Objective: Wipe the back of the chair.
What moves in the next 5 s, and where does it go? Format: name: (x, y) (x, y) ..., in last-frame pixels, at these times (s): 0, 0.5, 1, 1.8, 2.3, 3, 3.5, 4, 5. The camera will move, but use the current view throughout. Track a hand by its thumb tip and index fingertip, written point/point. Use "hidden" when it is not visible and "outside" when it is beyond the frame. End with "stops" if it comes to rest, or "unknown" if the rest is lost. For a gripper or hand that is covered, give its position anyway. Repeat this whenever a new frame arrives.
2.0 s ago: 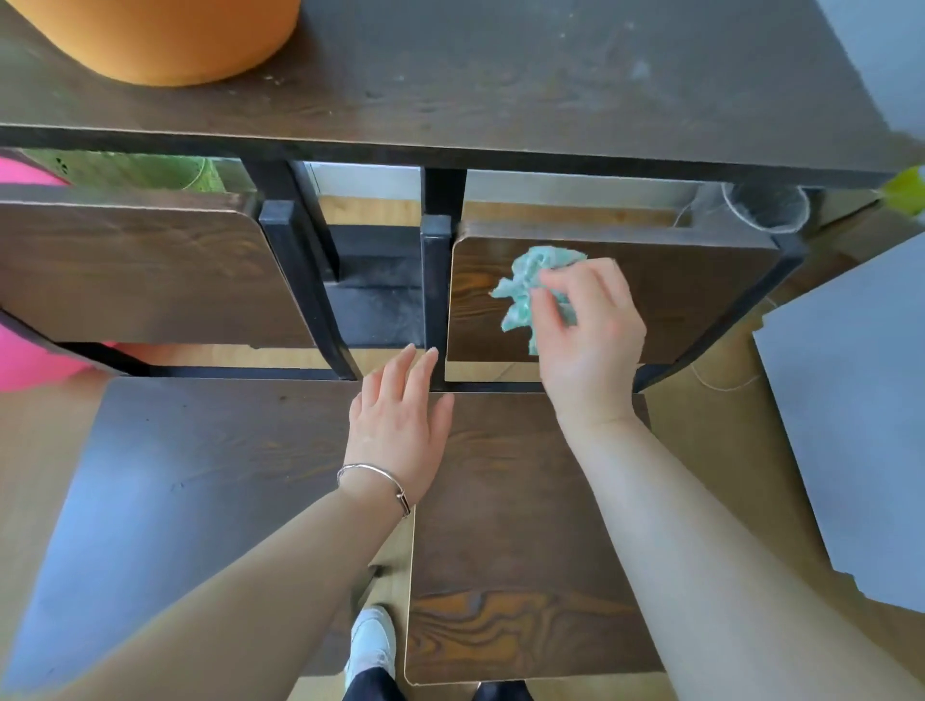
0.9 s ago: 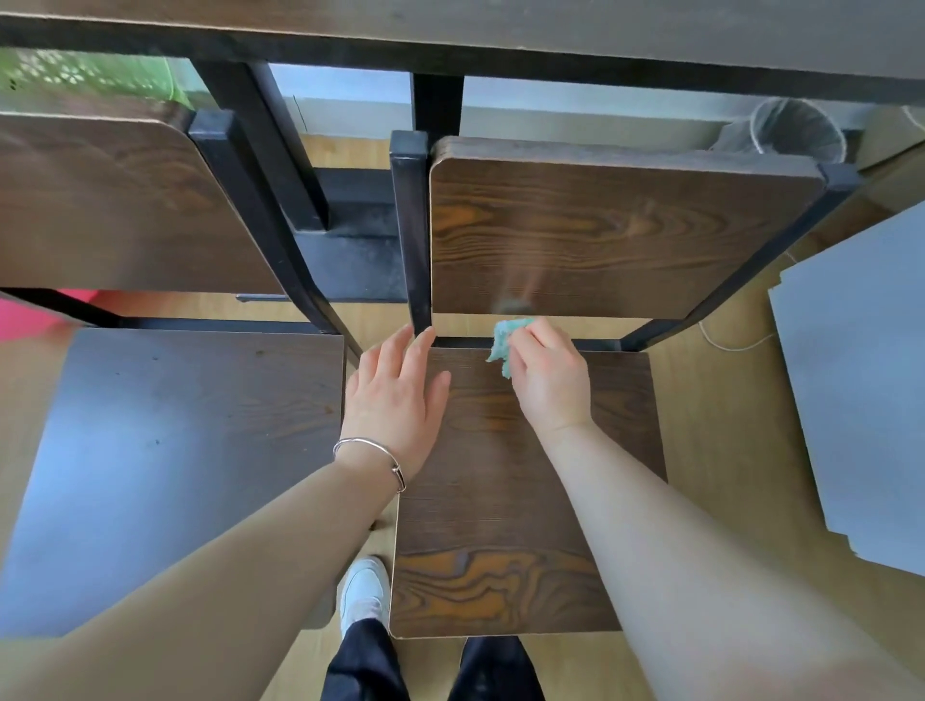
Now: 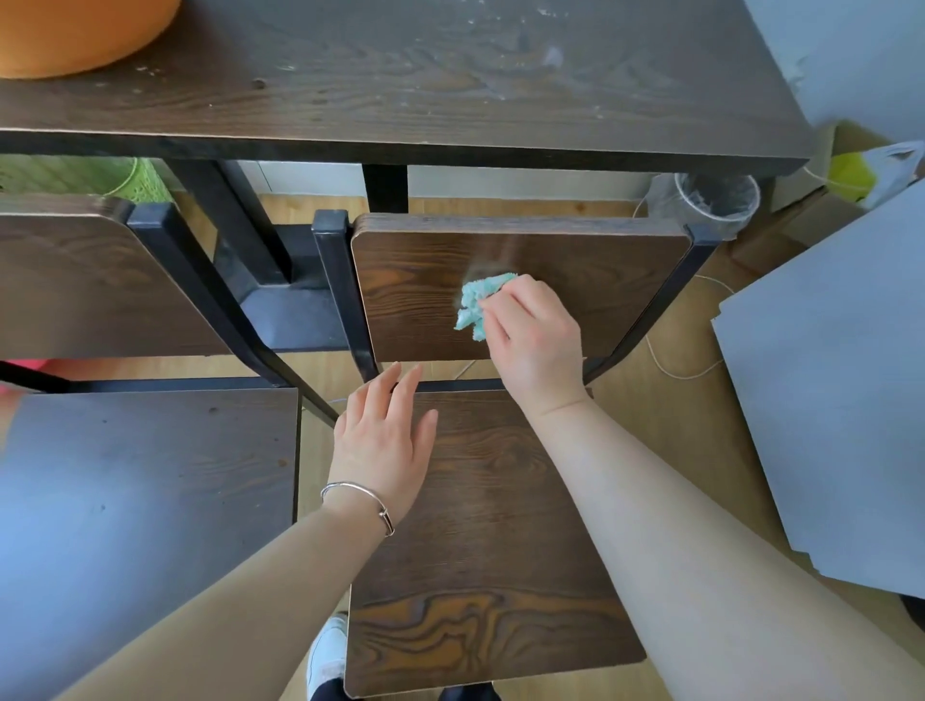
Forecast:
teal and white striped cleaning cloth: (484, 302) (482, 373) (562, 270) (505, 336) (506, 383) (590, 277) (553, 361) (617, 332) (584, 372)
left hand: (429, 411)/(414, 367) (417, 412)/(403, 373) (434, 399)/(418, 352) (430, 415)/(414, 374) (432, 427)/(414, 381) (482, 391)/(464, 343) (474, 403)/(463, 357) (487, 400)/(474, 347) (487, 429)/(473, 382)
right hand: (480, 308)/(492, 304) (483, 389)/(489, 377) (571, 269)/(579, 268) (514, 336)/(515, 342) (507, 389)/(511, 383) (602, 275)/(601, 278) (557, 369)/(562, 367) (624, 337)/(629, 334) (591, 372)/(598, 377)

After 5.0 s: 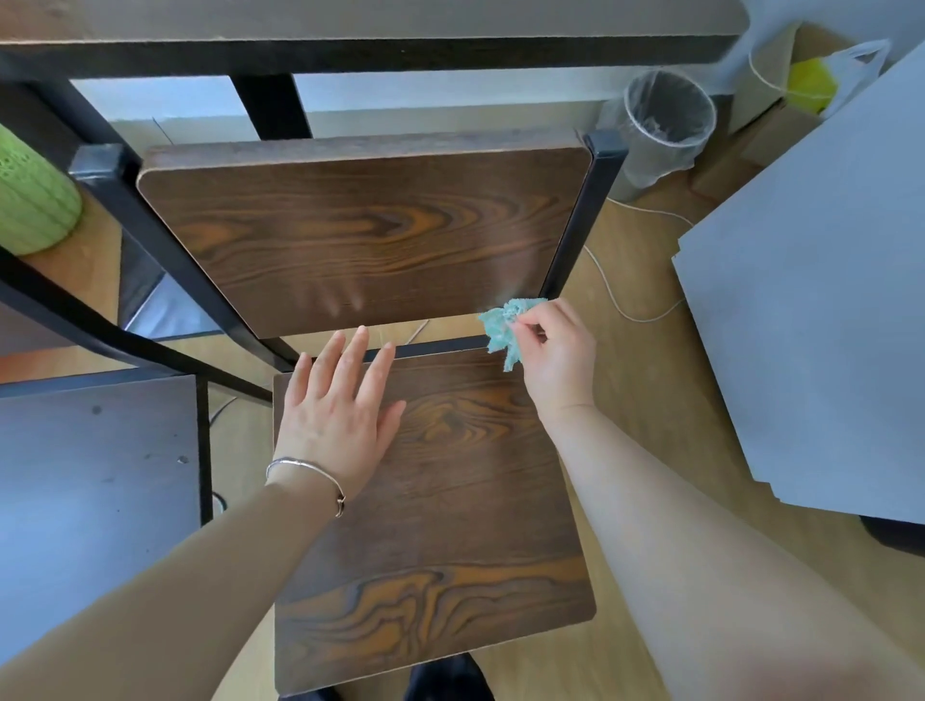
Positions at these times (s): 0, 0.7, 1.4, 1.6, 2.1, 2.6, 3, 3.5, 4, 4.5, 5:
teal and white striped cleaning cloth: (507, 327) (593, 184) (524, 349) (511, 358) (493, 410) (625, 150) (549, 129) (334, 141) (118, 152) (142, 162) (382, 149)
left hand: (394, 402)/(377, 350) (412, 383)/(396, 325) (388, 402)/(375, 358) (383, 408)/(371, 359) (374, 411)/(361, 359) (368, 350)/(350, 284) (314, 344)/(296, 278) (212, 343)/(198, 280) (97, 346)/(102, 276) (130, 373)/(114, 307) (192, 363)/(187, 297)
right hand: (515, 325)/(523, 330) (610, 170)/(625, 174) (534, 340)/(538, 341) (519, 347)/(523, 347) (500, 393)/(502, 386) (656, 114)/(668, 97) (565, 117)/(572, 90) (339, 130)/(359, 98) (112, 139)/(131, 108) (143, 149)/(163, 129) (389, 135)/(400, 109)

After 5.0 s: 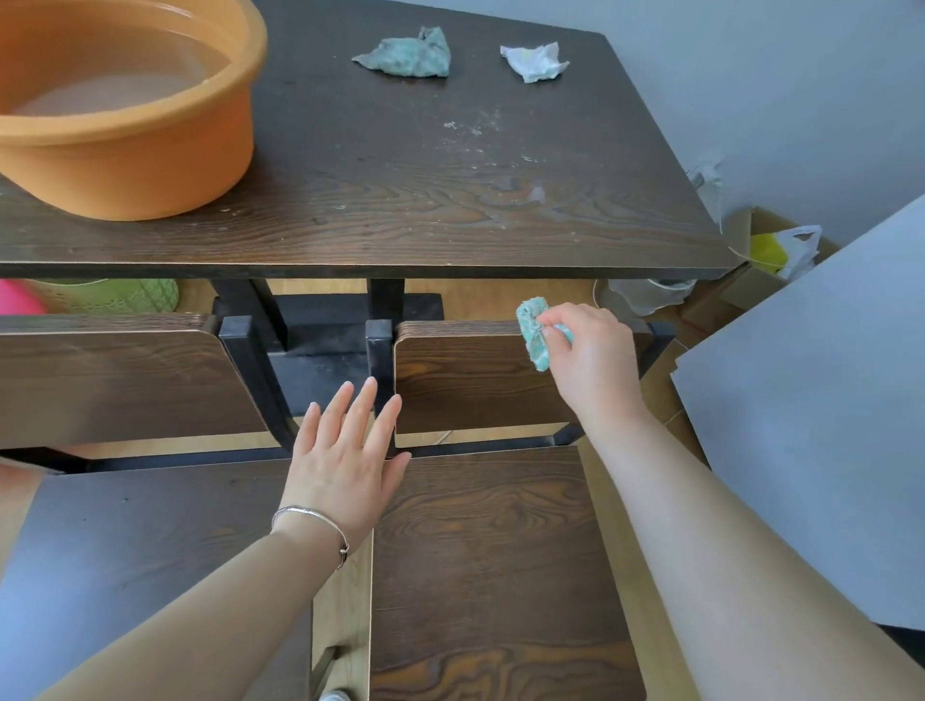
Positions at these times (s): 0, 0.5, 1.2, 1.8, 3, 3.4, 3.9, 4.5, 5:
teal and white striped cleaning cloth: (536, 331) (438, 328) (396, 338) (584, 335) (571, 513) (557, 529) (538, 515) (551, 513) (541, 512)
left hand: (403, 454)/(386, 406) (380, 450)/(358, 401) (375, 457)/(351, 409) (446, 457)/(423, 409) (473, 506)/(457, 461) (468, 527)/(452, 481) (460, 524)/(446, 479) stops
right hand: (545, 326)/(548, 310) (443, 316)/(444, 298) (399, 338)/(401, 323) (589, 332)/(586, 319) (577, 501)/(570, 487) (560, 525)/(570, 524) (540, 508)/(548, 496) (562, 518)/(566, 505) (543, 532)/(556, 504)

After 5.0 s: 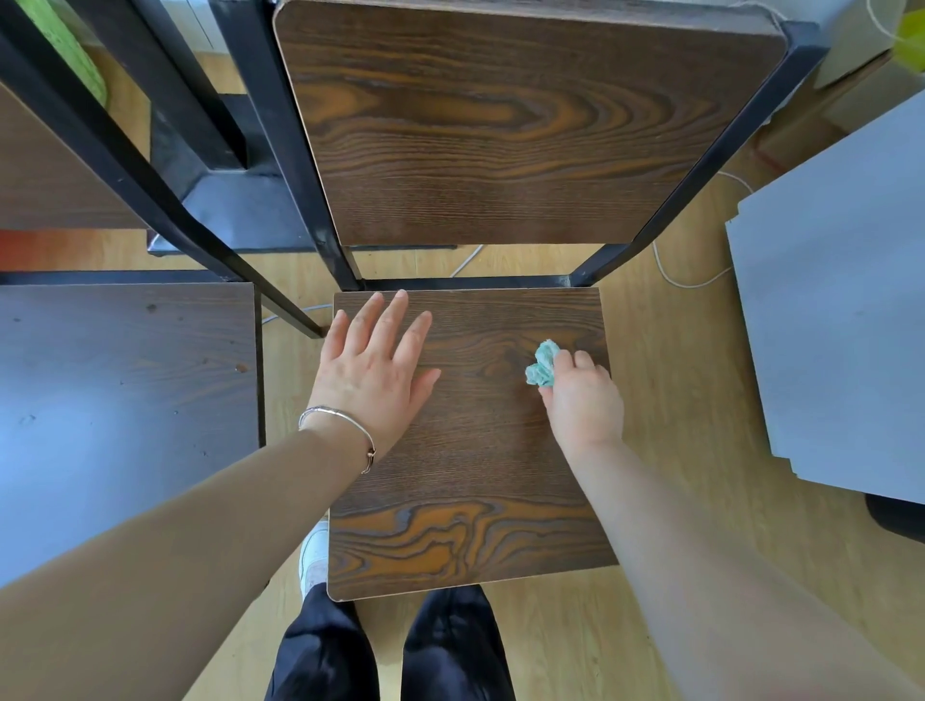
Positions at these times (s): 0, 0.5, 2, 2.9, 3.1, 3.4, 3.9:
teal and white striped cleaning cloth: (543, 364) (537, 283) (506, 273) (365, 275) (372, 281) (370, 302) (376, 333)
left hand: (432, 369)/(417, 313) (427, 344)/(412, 288) (419, 368)/(401, 328) (365, 380)/(348, 336) (355, 386)/(340, 339) (354, 404)/(336, 359) (342, 419)/(324, 374)
right hand: (543, 387)/(564, 356) (566, 290)/(561, 285) (512, 273)/(529, 278) (367, 279)/(367, 280) (375, 281)/(368, 288) (383, 309)/(384, 316) (385, 331)/(381, 318)

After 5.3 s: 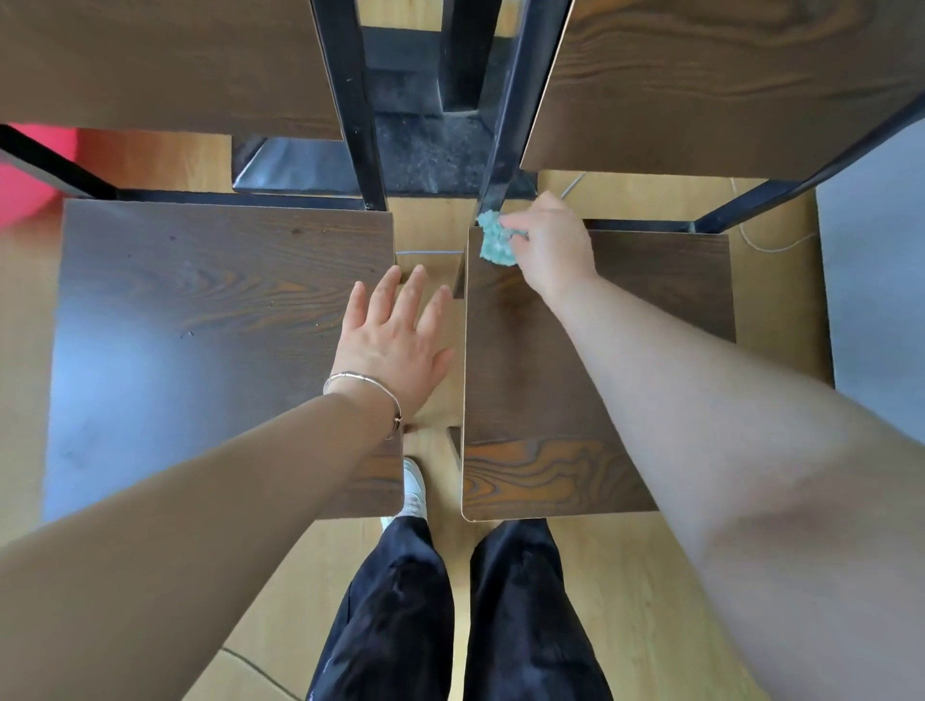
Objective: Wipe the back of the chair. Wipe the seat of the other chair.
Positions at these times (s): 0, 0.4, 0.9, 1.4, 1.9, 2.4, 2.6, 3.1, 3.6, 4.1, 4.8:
teal and white striped cleaning cloth: (497, 238) (486, 326) (565, 376) (619, 376) (464, 530) (465, 552) (400, 496) (146, 415) (103, 387) (105, 388) (138, 343)
left hand: (452, 343)/(441, 279) (450, 345)/(438, 282) (492, 374)/(486, 311) (498, 392)/(492, 334) (462, 464)/(444, 405) (370, 498)/(343, 430) (286, 475)/(250, 406) (65, 423)/(43, 337) (24, 360)/(21, 285) (77, 374)/(62, 294) (71, 343)/(81, 350)
right hand: (517, 235)/(508, 221) (507, 341)/(500, 332) (590, 406)/(573, 373) (634, 393)/(623, 370) (497, 548)/(477, 536) (495, 557)/(469, 533) (424, 503)/(405, 472) (178, 413)/(160, 405) (118, 353)/(110, 349) (128, 311)/(108, 323) (189, 293)/(174, 290)

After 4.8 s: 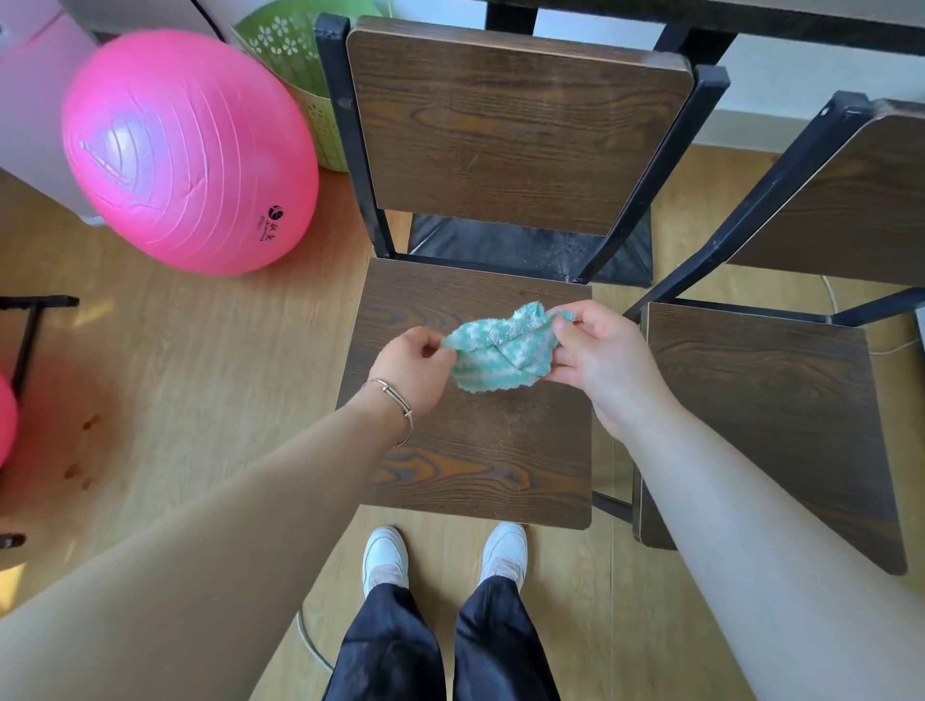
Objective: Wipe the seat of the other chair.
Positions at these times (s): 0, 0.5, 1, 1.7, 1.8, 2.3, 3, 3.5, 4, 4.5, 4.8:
teal and white striped cleaning cloth: (502, 350) (511, 356) (512, 284) (482, 432) (483, 427) (476, 422) (441, 419) (427, 351) (377, 270) (360, 356) (359, 422)
left hand: (448, 346)/(451, 352) (440, 363)/(445, 347) (417, 283)/(419, 281) (410, 451)/(414, 445) (413, 426)/(418, 420) (418, 403)/(407, 359) (374, 419)/(358, 366) (339, 370)/(313, 323) (331, 356)/(306, 314) (320, 353)/(291, 314) (317, 377)/(290, 338)
right hand: (558, 320)/(542, 318) (604, 295)/(585, 291) (613, 263)/(606, 254) (559, 442)/(550, 438) (556, 420)/(549, 415) (530, 411)/(538, 423) (448, 424)/(449, 407) (434, 354)/(432, 335) (386, 271)/(381, 262) (369, 365)/(352, 346) (364, 431)/(353, 410)

